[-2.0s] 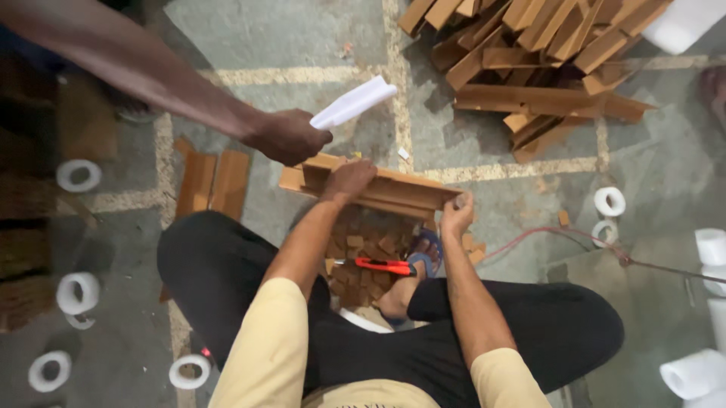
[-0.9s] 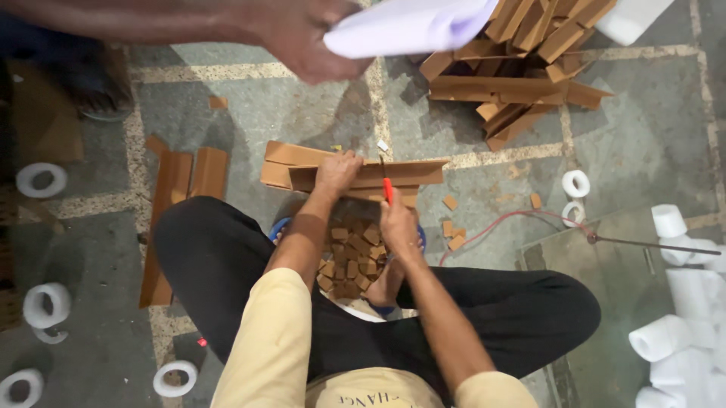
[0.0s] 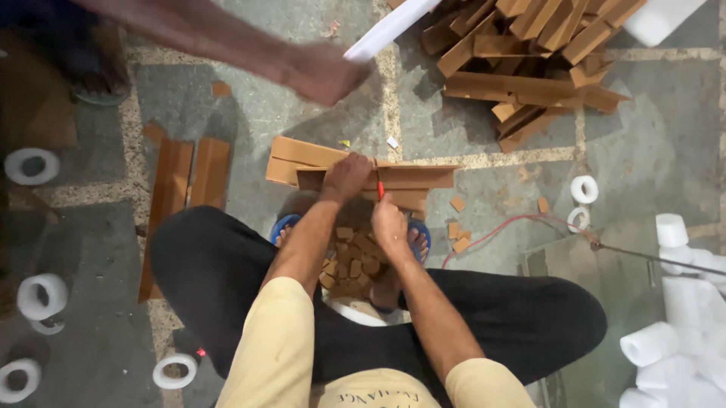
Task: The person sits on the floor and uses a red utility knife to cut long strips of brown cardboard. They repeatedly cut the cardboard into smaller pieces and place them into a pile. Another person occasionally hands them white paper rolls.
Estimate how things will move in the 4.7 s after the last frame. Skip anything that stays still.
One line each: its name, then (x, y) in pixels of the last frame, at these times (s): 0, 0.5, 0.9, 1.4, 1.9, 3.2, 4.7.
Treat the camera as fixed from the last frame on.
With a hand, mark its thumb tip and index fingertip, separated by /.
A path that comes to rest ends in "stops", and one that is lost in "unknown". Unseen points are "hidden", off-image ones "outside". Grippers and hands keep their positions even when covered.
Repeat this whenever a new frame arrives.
red utility knife: (381, 192) (387, 191) (388, 190) (389, 185) (391, 183) (365, 249) (365, 249)
brown cardboard template strip: (372, 181) (377, 178) (371, 175) (369, 177) (372, 171) (381, 201) (396, 210)
long brown cardboard strip: (380, 175) (384, 173) (379, 170) (378, 169) (381, 164) (430, 149) (473, 154)
left hand: (363, 170)/(365, 167) (362, 170)/(367, 166) (367, 167)/(370, 163) (369, 170)/(374, 167) (369, 172)/(369, 169) (399, 184)/(409, 165) (436, 167)/(440, 152)
right hand: (376, 201)/(385, 201) (384, 207)/(394, 206) (382, 202)/(393, 199) (383, 199)/(394, 197) (386, 196)/(393, 197) (455, 161)/(453, 146) (427, 219)/(433, 223)

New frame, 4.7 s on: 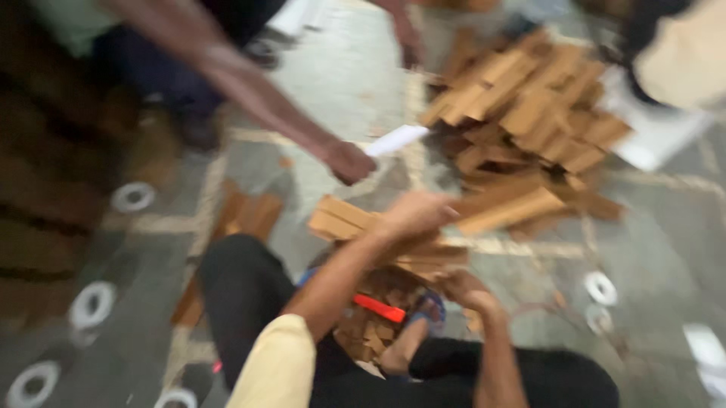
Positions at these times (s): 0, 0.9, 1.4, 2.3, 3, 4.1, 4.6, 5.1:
brown cardboard template strip: (406, 252) (406, 252) (364, 237) (372, 249) (420, 249) (402, 236) (405, 234) (423, 249)
long brown cardboard strip: hidden (266, 203) (202, 236) (273, 211) (417, 228) (405, 233) (404, 232) (419, 247)
left hand: (446, 217)/(451, 207) (414, 172)/(404, 141) (233, 271)/(198, 253) (238, 249)/(234, 234) (381, 233)/(390, 221) (337, 204)/(337, 202) (334, 207)/(333, 204) (385, 233)/(385, 234)
right hand: (438, 278)/(444, 285) (512, 190)/(519, 187) (410, 242)/(414, 227) (411, 245)/(408, 234) (435, 247)/(435, 240) (459, 251)/(467, 251) (463, 255)/(469, 252) (462, 262)/(472, 259)

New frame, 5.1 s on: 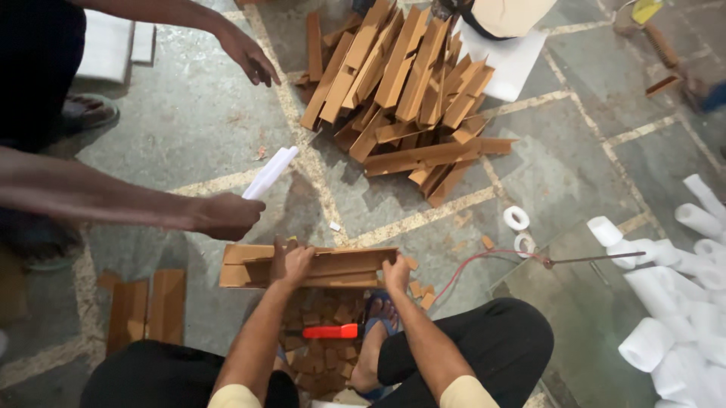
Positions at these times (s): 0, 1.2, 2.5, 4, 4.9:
red utility knife: (331, 331) (350, 288) (336, 282) (344, 280) (332, 314)
brown cardboard template strip: (334, 270) (318, 273) (321, 269) (318, 271) (324, 266)
left hand: (300, 262)/(302, 261) (304, 263)/(305, 260) (309, 259)/(313, 256) (316, 260)/(318, 257) (318, 257)/(321, 252)
right hand: (383, 254)/(390, 246) (350, 309)/(352, 291) (326, 297)/(337, 284) (333, 294)/(345, 290) (334, 331)/(340, 322)

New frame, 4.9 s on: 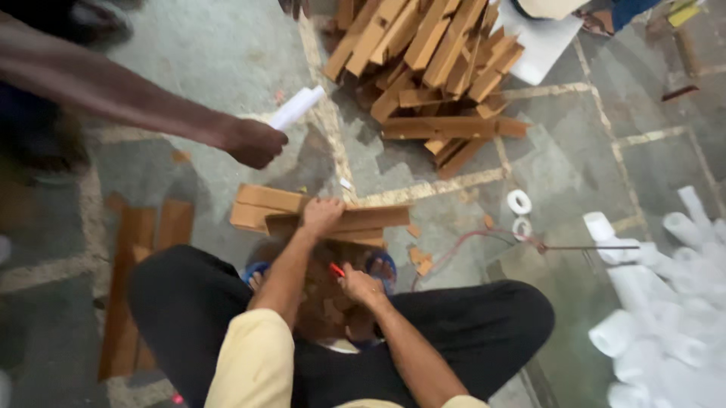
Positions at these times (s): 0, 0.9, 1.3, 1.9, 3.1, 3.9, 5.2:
brown cardboard template strip: (343, 221) (342, 232) (335, 236) (335, 236) (335, 236) (300, 229) (353, 218)
long brown cardboard strip: (348, 216) (373, 186) (437, 186) (425, 194) (476, 94) hidden hidden
long brown cardboard strip: hidden hidden hidden hidden (227, 235) (118, 279) (330, 205)
left hand: (336, 213)/(339, 210) (339, 224)/(342, 212) (410, 200)/(408, 195) (407, 206)/(401, 205) (446, 191)/(445, 152) (163, 319)/(132, 310) (305, 195)/(310, 195)
right hand: (343, 282)/(348, 276) (395, 197)/(391, 184) (419, 196)/(418, 194) (418, 202)/(412, 205) (466, 130)/(479, 127) (350, 218)/(350, 205) (369, 220)/(366, 212)

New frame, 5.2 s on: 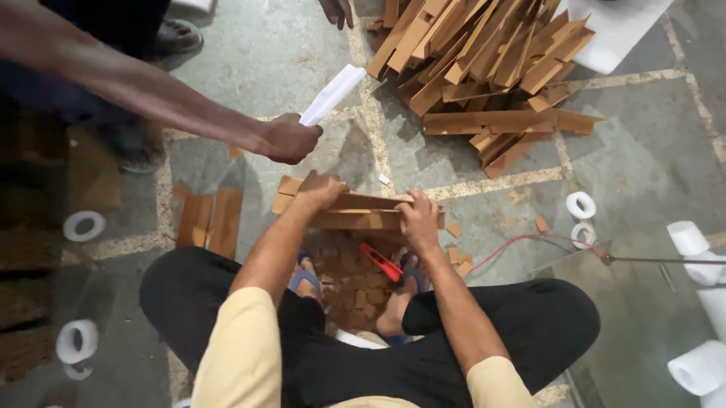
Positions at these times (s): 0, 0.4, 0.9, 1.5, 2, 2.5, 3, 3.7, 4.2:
red utility knife: (382, 262) (382, 262) (382, 262) (382, 262) (363, 251) (367, 264) (381, 225) (373, 228) (369, 216)
long brown cardboard strip: (361, 202) (361, 212) (374, 213) stops
left hand: (338, 191)/(343, 191) (321, 206)/(322, 204) (302, 205)/(299, 200) (343, 199)/(345, 188) (354, 204)/(355, 205) (350, 202)/(353, 200) (355, 208)/(358, 206) stops
right hand: (403, 217)/(399, 208) (404, 219)/(403, 207) (432, 216)/(440, 213) (431, 214)/(440, 213) (367, 269)/(370, 258) (374, 271)/(375, 262) (377, 241)/(386, 229) (368, 240)/(380, 238) (367, 225)/(377, 225)

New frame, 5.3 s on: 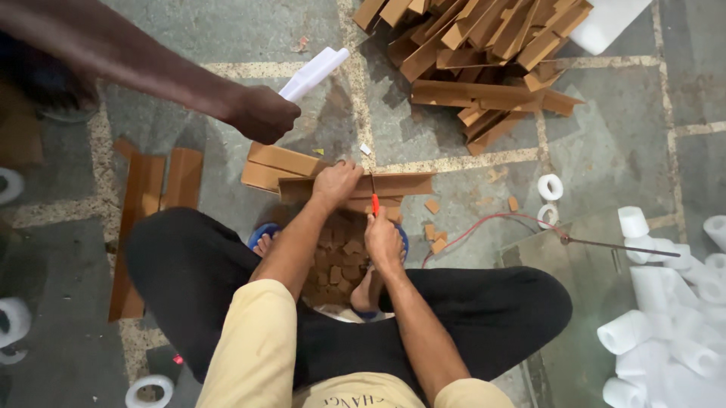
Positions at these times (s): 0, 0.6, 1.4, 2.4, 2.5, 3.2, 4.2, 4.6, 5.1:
red utility knife: (375, 203) (368, 183) (361, 239) stops
brown cardboard template strip: (357, 189) (357, 184) (377, 200) (393, 241) (393, 241) (393, 241) (393, 241) (393, 241) (335, 213)
long brown cardboard strip: (364, 184) (363, 179) (382, 185) (473, 181) (462, 170) (446, 178) (471, 70) hidden hidden
left hand: (353, 179)/(355, 174) (357, 182)/(357, 177) (356, 196)/(371, 177) (449, 183)/(444, 177) (443, 180)/(441, 175) (437, 178)/(431, 173) (439, 127)/(428, 100) (132, 128)/(113, 103) (176, 255)/(161, 252)
right hand: (369, 216)/(380, 214) (364, 194)/(374, 193) (379, 196)/(384, 180) (455, 183)/(451, 180) (450, 186)/(449, 180) (437, 187)/(431, 191) (441, 144)/(435, 143) (411, 151)/(419, 137) (388, 192)/(383, 181)

